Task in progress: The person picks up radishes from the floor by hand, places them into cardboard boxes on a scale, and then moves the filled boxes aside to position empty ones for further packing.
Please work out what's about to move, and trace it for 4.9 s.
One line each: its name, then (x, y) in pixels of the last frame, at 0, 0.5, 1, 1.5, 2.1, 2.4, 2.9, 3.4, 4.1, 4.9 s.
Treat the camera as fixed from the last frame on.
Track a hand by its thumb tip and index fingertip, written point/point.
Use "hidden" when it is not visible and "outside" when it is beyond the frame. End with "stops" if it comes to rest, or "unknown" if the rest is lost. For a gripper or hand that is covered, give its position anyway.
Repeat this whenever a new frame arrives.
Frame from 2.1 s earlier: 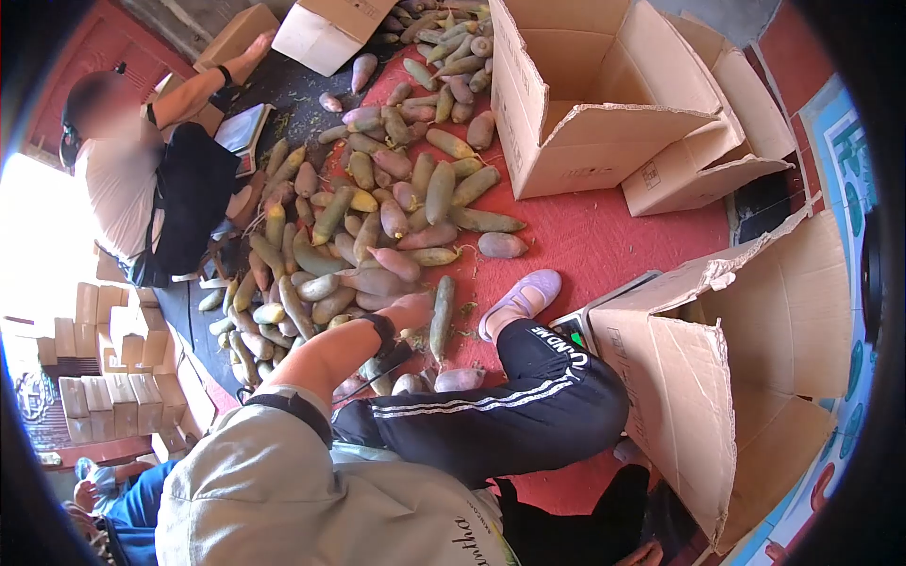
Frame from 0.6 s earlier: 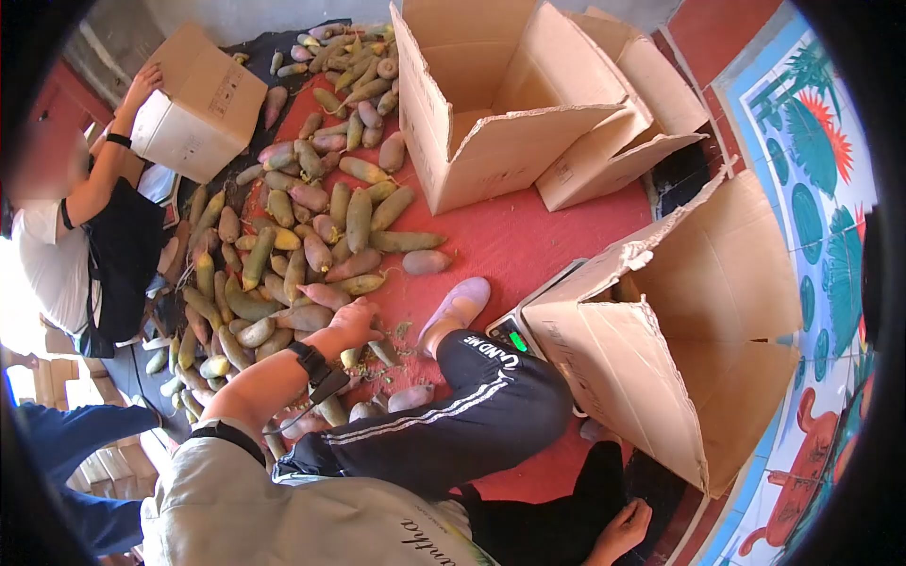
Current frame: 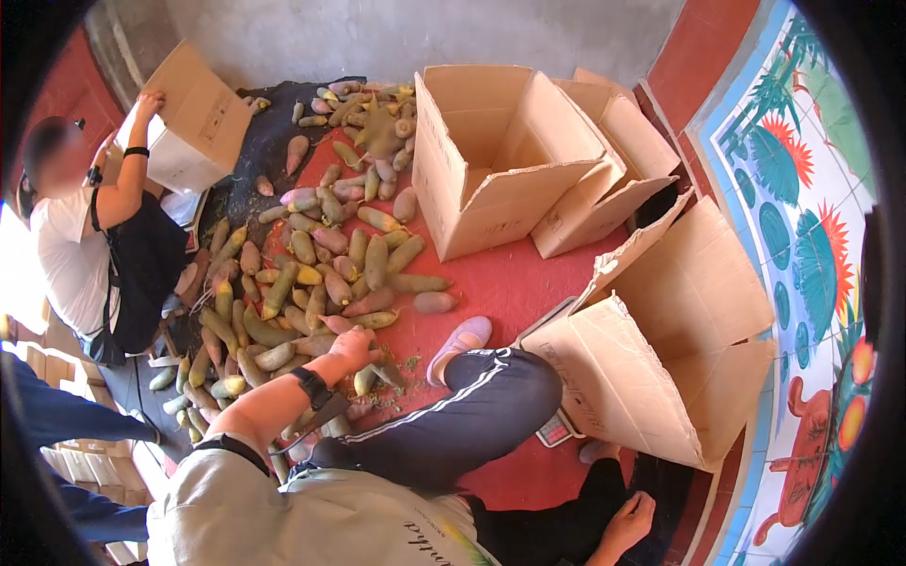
long green radish with thin root: (385, 371) (404, 284) (486, 267) (587, 328) (669, 335) (660, 369) hidden hidden hidden hidden
plump pink radish: (361, 410) (361, 410) (361, 410) (361, 410) (361, 410) (361, 410) (361, 410) (361, 410) (436, 409) (344, 352)
left hand: (380, 356)/(371, 342) (359, 268)/(357, 272) (393, 257)/(418, 268) (503, 305)/(519, 309) (611, 318)/(623, 307) (595, 333)/(615, 310) (403, 345)/(407, 339) (399, 420)/(407, 409) (428, 425)/(438, 420) (340, 358)/(335, 358)

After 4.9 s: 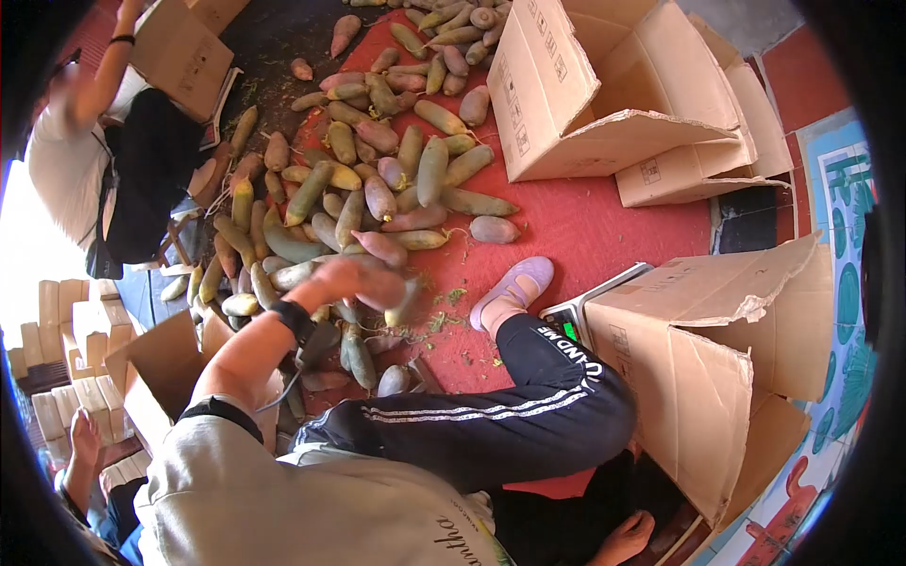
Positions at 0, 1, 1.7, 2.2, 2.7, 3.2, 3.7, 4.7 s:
plump pink radish: (379, 287) (311, 203) stops
thick green radish: hidden (365, 368) (383, 346) (443, 241) (814, 318) hidden hidden hidden
left hand: (373, 291)/(367, 288) (373, 344)/(367, 332) (383, 343)/(377, 329) (431, 234)/(410, 204) (789, 316)/(771, 257) (769, 402)/(795, 370) (636, 316)/(649, 279) (323, 317)/(326, 301)

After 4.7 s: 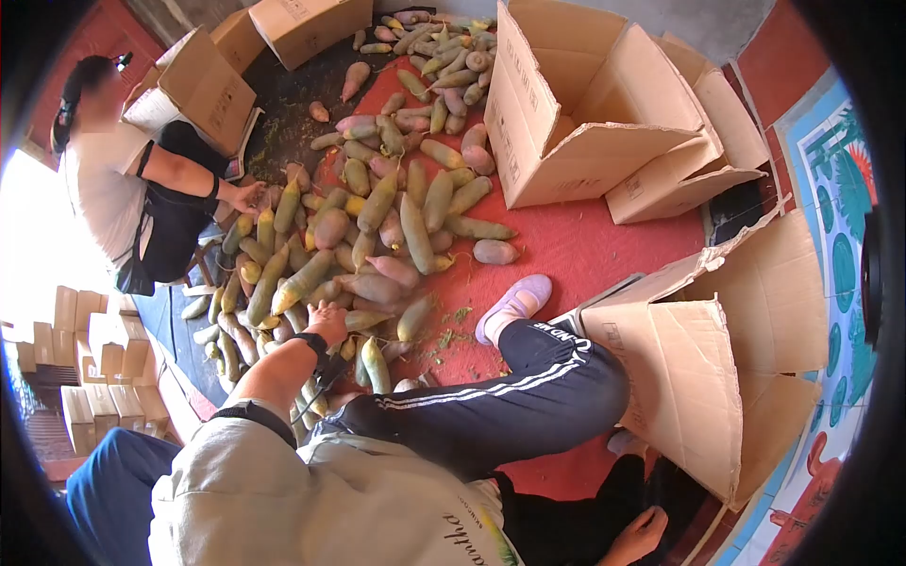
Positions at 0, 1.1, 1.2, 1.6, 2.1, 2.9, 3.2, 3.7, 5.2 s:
tapered pale green radish: (368, 320) (381, 322) (383, 319) (399, 306) (400, 273) (628, 200) (789, 280) hidden hidden
left hand: (340, 329)/(343, 316) (383, 326)/(374, 316) (389, 324)/(384, 317) (406, 310)/(387, 296) (391, 273)/(376, 270) (556, 215)/(556, 205) (757, 264)/(749, 261) (645, 358)/(665, 330) (597, 351)/(614, 325)
right hand: (656, 506)/(657, 507) (655, 502)/(659, 502) (655, 504)/(657, 504) (655, 512)/(658, 510) (655, 518)/(658, 518) (653, 522)/(656, 520) (652, 523)/(654, 522) (652, 518)/(654, 517) (663, 494)/(664, 490)

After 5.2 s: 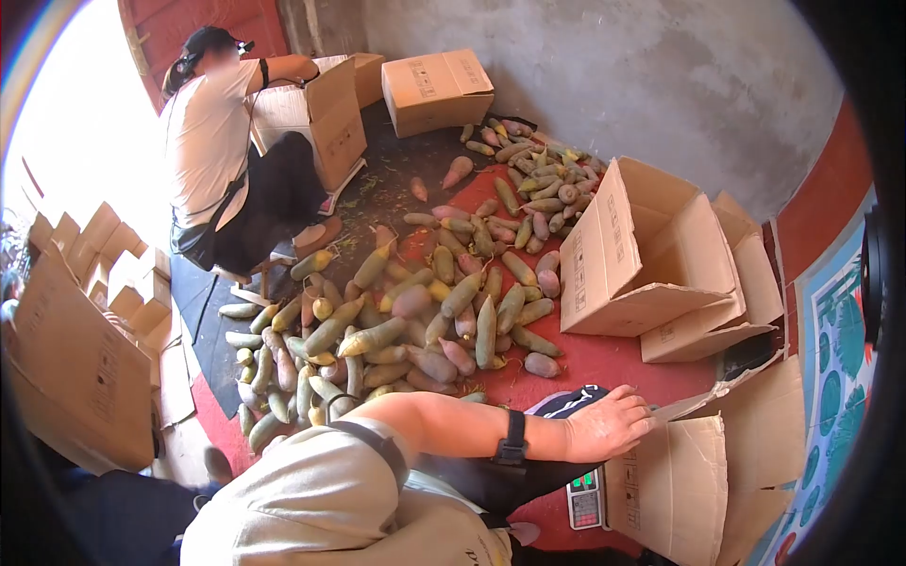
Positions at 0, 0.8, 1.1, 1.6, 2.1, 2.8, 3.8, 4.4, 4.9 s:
right hand: (654, 565)/(654, 565) (652, 559)/(652, 557) (655, 561)/(654, 558) (655, 565)/(655, 563) outside stops

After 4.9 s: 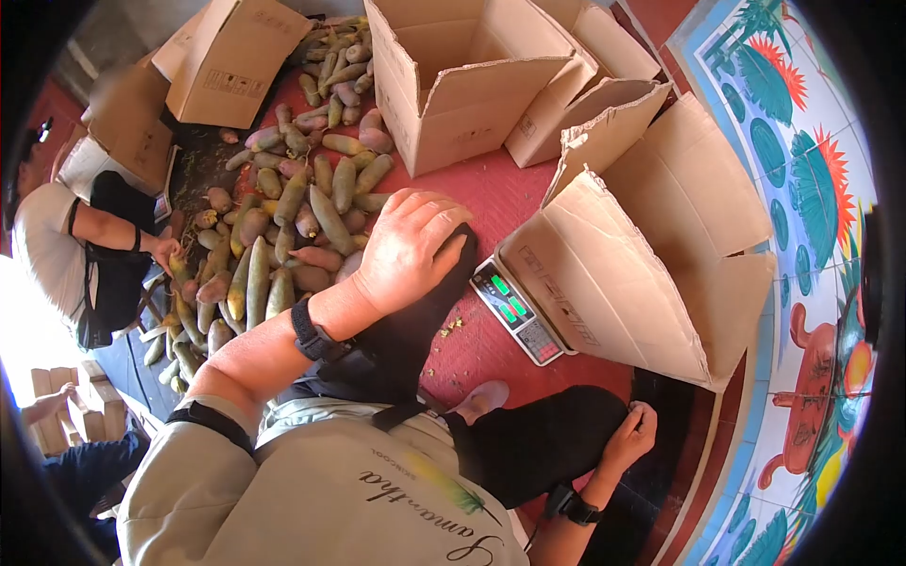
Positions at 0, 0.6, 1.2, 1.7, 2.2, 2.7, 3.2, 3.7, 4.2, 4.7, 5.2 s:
long gray-green radish: (258, 283) (258, 283) (258, 283) (250, 295) (243, 307) (176, 213) (143, 202) (469, 371) (566, 482) (618, 446) (742, 347)
left hand: (455, 239)/(466, 213) (450, 237)/(461, 211) (290, 238)/(280, 217) (269, 258)/(265, 246) (281, 255)/(278, 251) (186, 186)/(181, 168) (249, 172)/(222, 127) (542, 563)/(570, 560) outside (504, 555)/(540, 555) (495, 276)/(516, 219)
right hand: (641, 408)/(638, 405) (641, 407)/(637, 403) (641, 405)/(638, 404) (639, 399)/(636, 398) (631, 396)/(627, 395) (635, 400)/(629, 398) (613, 390)/(616, 386) (637, 405)/(697, 377) (628, 407)/(670, 393) (662, 424)/(700, 416) (728, 348)/(768, 340)

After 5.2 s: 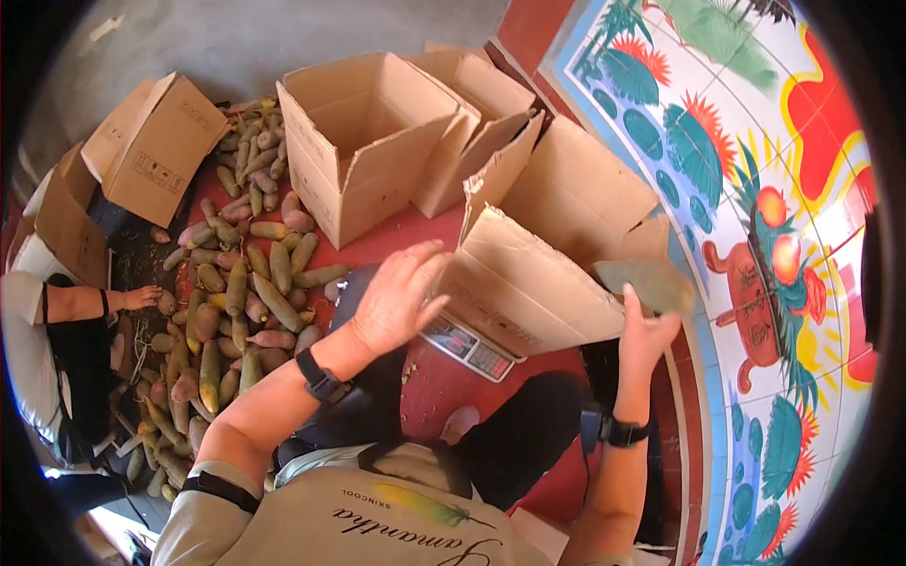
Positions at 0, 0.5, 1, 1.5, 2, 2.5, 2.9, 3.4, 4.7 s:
empty open cardboard box: hidden hidden hidden hidden (633, 561) (633, 561) outside outside hidden
left hand: (442, 299)/(447, 254) (431, 300)/(439, 258) (436, 303)/(442, 264) (438, 304)/(447, 266) (431, 301)/(444, 265) (470, 309)/(482, 279) (498, 308)/(512, 282) (503, 315)/(522, 290) (505, 154)/(490, 152)
right hand: (636, 291)/(666, 272) (619, 326)/(627, 315) (587, 364)/(597, 353) (578, 363)/(586, 352) (585, 363)/(593, 352) (606, 445)/(613, 443) (575, 510)/(580, 511) (570, 526)/(580, 521) (669, 295)/(653, 304)

